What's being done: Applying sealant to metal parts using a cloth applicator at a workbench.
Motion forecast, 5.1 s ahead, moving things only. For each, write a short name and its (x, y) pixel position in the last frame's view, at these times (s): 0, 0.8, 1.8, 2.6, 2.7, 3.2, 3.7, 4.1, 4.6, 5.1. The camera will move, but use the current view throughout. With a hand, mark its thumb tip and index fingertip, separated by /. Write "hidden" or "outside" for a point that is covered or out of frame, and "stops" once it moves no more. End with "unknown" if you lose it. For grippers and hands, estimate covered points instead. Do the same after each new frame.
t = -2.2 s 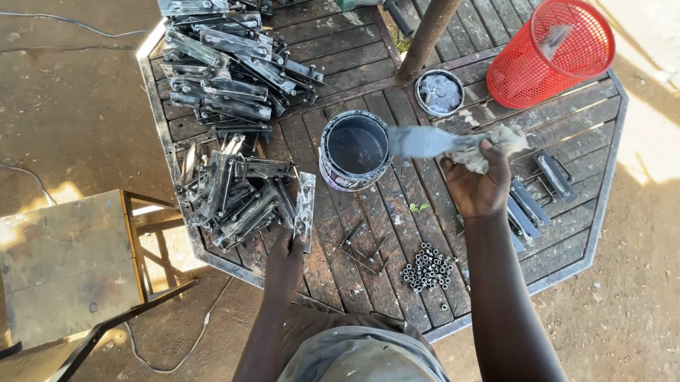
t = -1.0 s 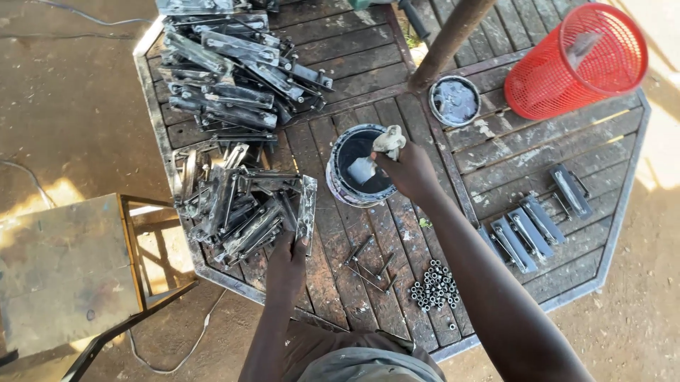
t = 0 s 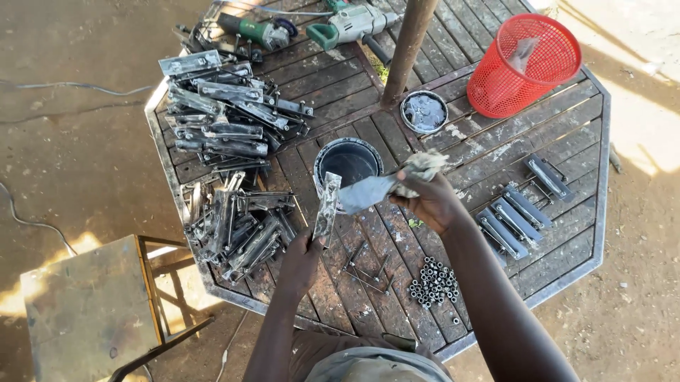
paintbrush with cloth-wrapped handle: (393, 183) (395, 185) (439, 168) (407, 204) (406, 196) (401, 202) (404, 195) (414, 230) (405, 250) (430, 193)
metal angle bracket with holes: (326, 210) (351, 210) (349, 210) (346, 198) (354, 199) (350, 198) (353, 195) (348, 192) (346, 186) (363, 191)
left hand: (320, 235)/(308, 225) (327, 234)/(327, 224) (320, 232)/(318, 223) (324, 232)/(328, 225) (329, 228)/(330, 230) (329, 225)/(326, 236) (334, 223)/(330, 236) (334, 222)/(335, 225) (331, 217)/(333, 211) (342, 216)/(342, 222)
right hand: (402, 174)/(400, 169) (398, 175)/(396, 165) (440, 165)/(442, 159) (411, 199)/(409, 187) (407, 191)/(409, 183) (394, 202)/(392, 192) (402, 207)/(403, 197) (407, 235)/(406, 228) (403, 259)/(396, 249) (435, 190)/(432, 179)

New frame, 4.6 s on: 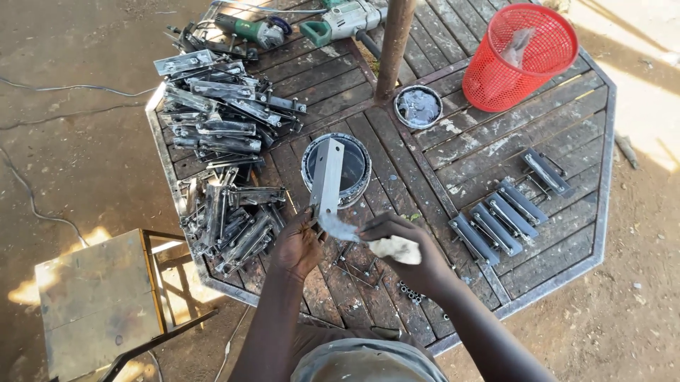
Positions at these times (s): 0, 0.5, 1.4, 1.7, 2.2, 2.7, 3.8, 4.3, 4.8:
paintbrush with cloth-wrapped handle: (369, 240) (404, 185) (395, 193) (450, 137) (413, 173) (450, 181) (389, 230) (376, 203) (376, 185)
metal angle bracket with holes: (327, 179) (341, 183) (348, 196) (349, 204) (359, 206) (327, 224) (297, 265) (324, 221) (330, 200)
left hand: (312, 209)/(315, 204) (320, 208)/(320, 213) (323, 218)/(328, 225) (325, 227)/(328, 233) (333, 222)/(338, 234) (300, 245)/(305, 240) (272, 273)/(280, 282) (293, 233)/(308, 244) (303, 216)/(316, 223)
right hand: (367, 248)/(361, 238) (408, 181)/(406, 170) (396, 193)/(393, 185) (453, 134)/(458, 125) (416, 165)/(419, 159) (449, 173)/(453, 170) (395, 224)/(394, 226) (373, 199)/(380, 199) (379, 181)/(388, 172)

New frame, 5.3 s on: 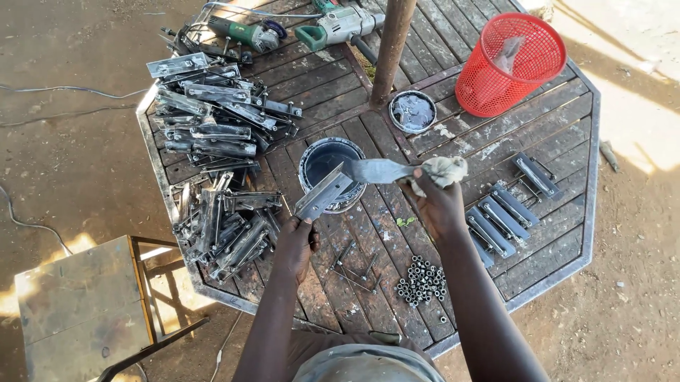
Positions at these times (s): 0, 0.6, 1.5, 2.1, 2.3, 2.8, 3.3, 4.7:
paintbrush with cloth-wrapped handle: (410, 171) (335, 192) (388, 151) (396, 147) (390, 149) (415, 138) (383, 158) (400, 238)
metal angle bracket with holes: (325, 192) (317, 203) (318, 179) (320, 182) (324, 181) (323, 172) (337, 168) (269, 186)
left hand: (307, 219)/(313, 224) (312, 213)/(323, 223) (299, 210)/(307, 211) (300, 216)/(306, 217) (303, 212)/(309, 213) (296, 205)/(305, 208) (304, 189)/(308, 199) (264, 224)/(269, 223)
right hand: (415, 170)/(419, 162) (330, 202)/(329, 196) (388, 152)/(402, 148) (386, 153)/(396, 142) (387, 154)/(394, 144) (410, 144)/(424, 136) (385, 152)/(392, 144) (412, 235)/(414, 238)

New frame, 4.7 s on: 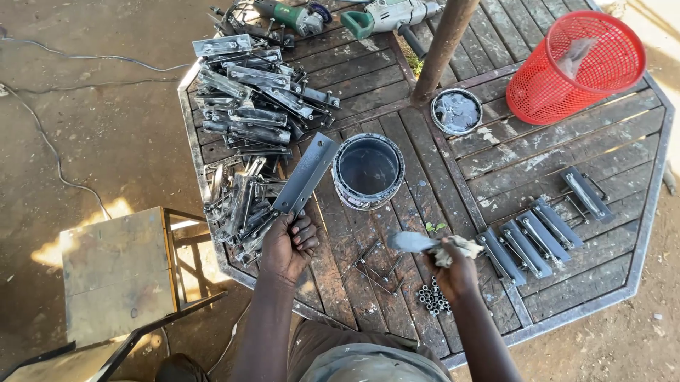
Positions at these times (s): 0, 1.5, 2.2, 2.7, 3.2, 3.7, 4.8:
paintbrush with cloth-wrapped handle: (436, 245) (410, 262) stops
metal angle bracket with holes: (305, 176) (310, 211) (313, 196) (327, 182) (334, 184) (340, 187) (342, 187)
metal strip with two long bolts: (378, 265) (367, 259) (369, 247) (382, 195) (386, 203) (395, 210) (394, 213)
left hand: (295, 214)/(301, 214) (312, 246)/(307, 254) (321, 239)/(315, 248) (334, 228)/(332, 230) (339, 233)/(337, 235) (342, 236)/(340, 239) (351, 237)/(348, 240)
right hand: (444, 240)/(445, 243) (382, 272)/(380, 273) (375, 252)/(372, 254) (391, 203)/(376, 196) (395, 207)/(381, 200) (404, 212)/(387, 205) (401, 215)/(388, 214)

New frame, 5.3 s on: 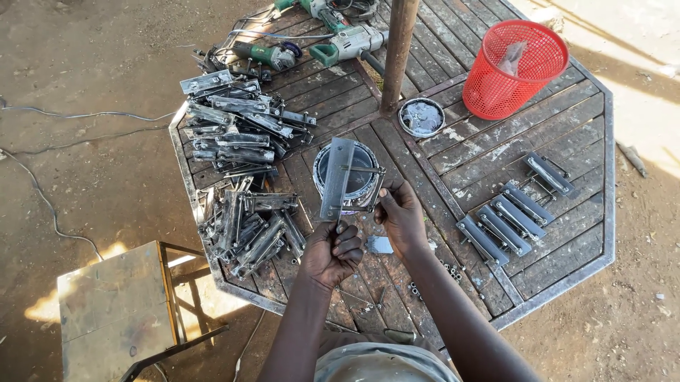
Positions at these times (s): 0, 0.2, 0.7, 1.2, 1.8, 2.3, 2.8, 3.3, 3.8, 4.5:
paintbrush with cloth-wrapped handle: (387, 246) (387, 246) (387, 246) (387, 246) (387, 246) (387, 246) (387, 246) (400, 239) (400, 185) (335, 151)
metal angle bracket with holes: (336, 180) (340, 178) (360, 192) (353, 228) (366, 219) (351, 224) (340, 232) (298, 222) (295, 209) (280, 206)
metal strip with two long bolts: (368, 189) (345, 178) (357, 187) (347, 226) (362, 218) (345, 222) (332, 222) (298, 218) (298, 205) (285, 200)
left hand: (338, 225)/(337, 231) (339, 221)/(337, 226) (347, 229)/(349, 235) (344, 230)/(344, 245) (346, 247)/(361, 271) (356, 225)/(357, 247) (348, 237)/(315, 240) (309, 244)/(270, 220) (297, 232)/(267, 212) (291, 229)/(256, 210)
right hand: (384, 191)/(383, 190) (374, 196)/(374, 196) (400, 187)/(402, 180) (364, 233)/(364, 225) (377, 213)/(378, 225) (359, 237)/(358, 240) (362, 265)/(358, 264) (409, 250)/(411, 236) (410, 183)/(411, 179) (339, 157)/(356, 169)

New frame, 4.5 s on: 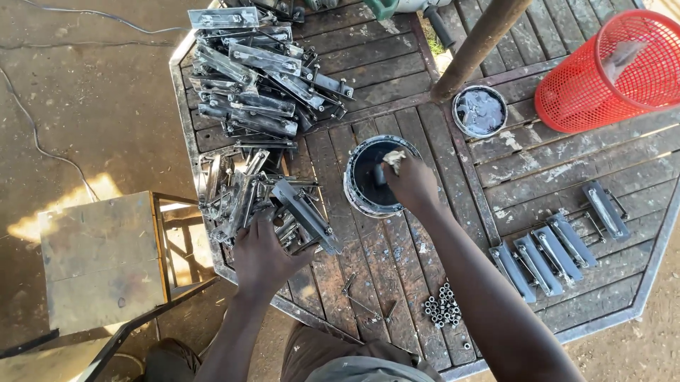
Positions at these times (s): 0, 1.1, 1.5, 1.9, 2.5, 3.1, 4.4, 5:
paintbrush with cloth-wrapped handle: (388, 166) (469, 269) (482, 274) (488, 283) (478, 282) (494, 307) (503, 360) (499, 338)
metal angle bracket with holes: (306, 216) (333, 209) (342, 206) (343, 206) (341, 204) (321, 224) (363, 205) (361, 193)
metal strip with two long bolts: (312, 210) (341, 207) (350, 204) (353, 204) (354, 207) (325, 208) hidden hidden
left hand: (316, 246)/(277, 217) (354, 241)/(297, 207) (362, 241)/(305, 204) (365, 243)/(309, 205) (369, 248)/(314, 208) (336, 233)/(299, 222) (338, 222)/(326, 184) (375, 213)/(336, 184)
right hand: (385, 163)/(402, 182) (460, 239)/(455, 244) (463, 237)/(452, 246) (457, 237)/(444, 246) (446, 235)/(431, 244) (458, 251)/(453, 249) (451, 274)/(451, 265) (457, 274)/(457, 267)

